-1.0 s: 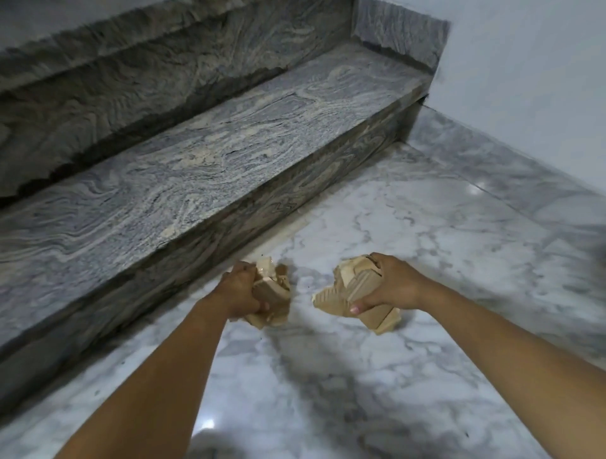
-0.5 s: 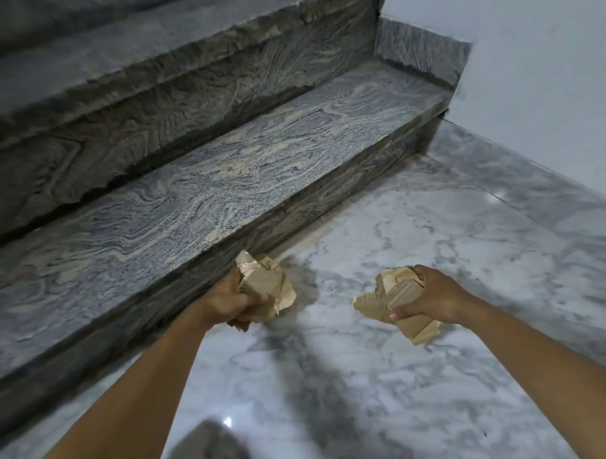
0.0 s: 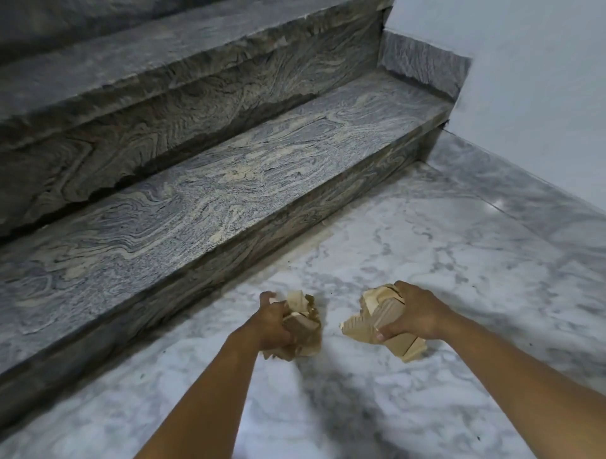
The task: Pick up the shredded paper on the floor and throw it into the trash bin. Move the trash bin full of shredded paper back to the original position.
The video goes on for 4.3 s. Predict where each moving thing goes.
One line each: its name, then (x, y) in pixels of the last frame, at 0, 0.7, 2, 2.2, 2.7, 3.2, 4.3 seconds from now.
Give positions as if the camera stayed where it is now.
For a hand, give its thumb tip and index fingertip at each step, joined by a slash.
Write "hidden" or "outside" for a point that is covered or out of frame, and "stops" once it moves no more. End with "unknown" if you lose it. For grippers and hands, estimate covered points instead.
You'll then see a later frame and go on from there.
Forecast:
bunch of torn brown cardboard pieces: (298, 326) (334, 296) hidden hidden hidden hidden hidden
bunch of torn brown cardboard pieces: (383, 321) (385, 296) hidden hidden hidden hidden hidden
left hand: (291, 339)/(296, 320) (344, 306)/(340, 309) unknown
right hand: (377, 338)/(388, 293) (371, 302)/(377, 283) unknown

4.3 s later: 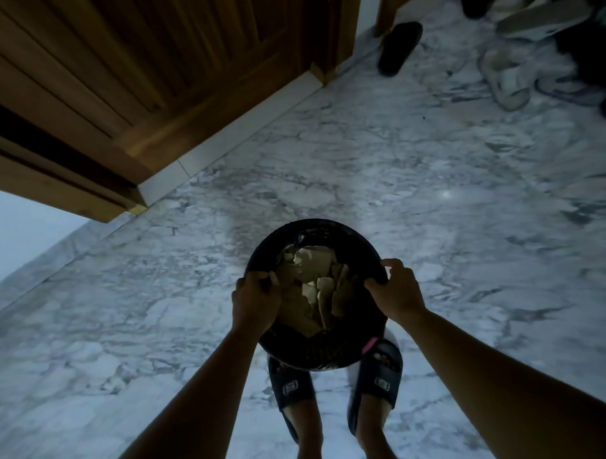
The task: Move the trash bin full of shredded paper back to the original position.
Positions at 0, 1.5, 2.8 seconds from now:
round trash bin with black liner: (317, 293) hidden outside

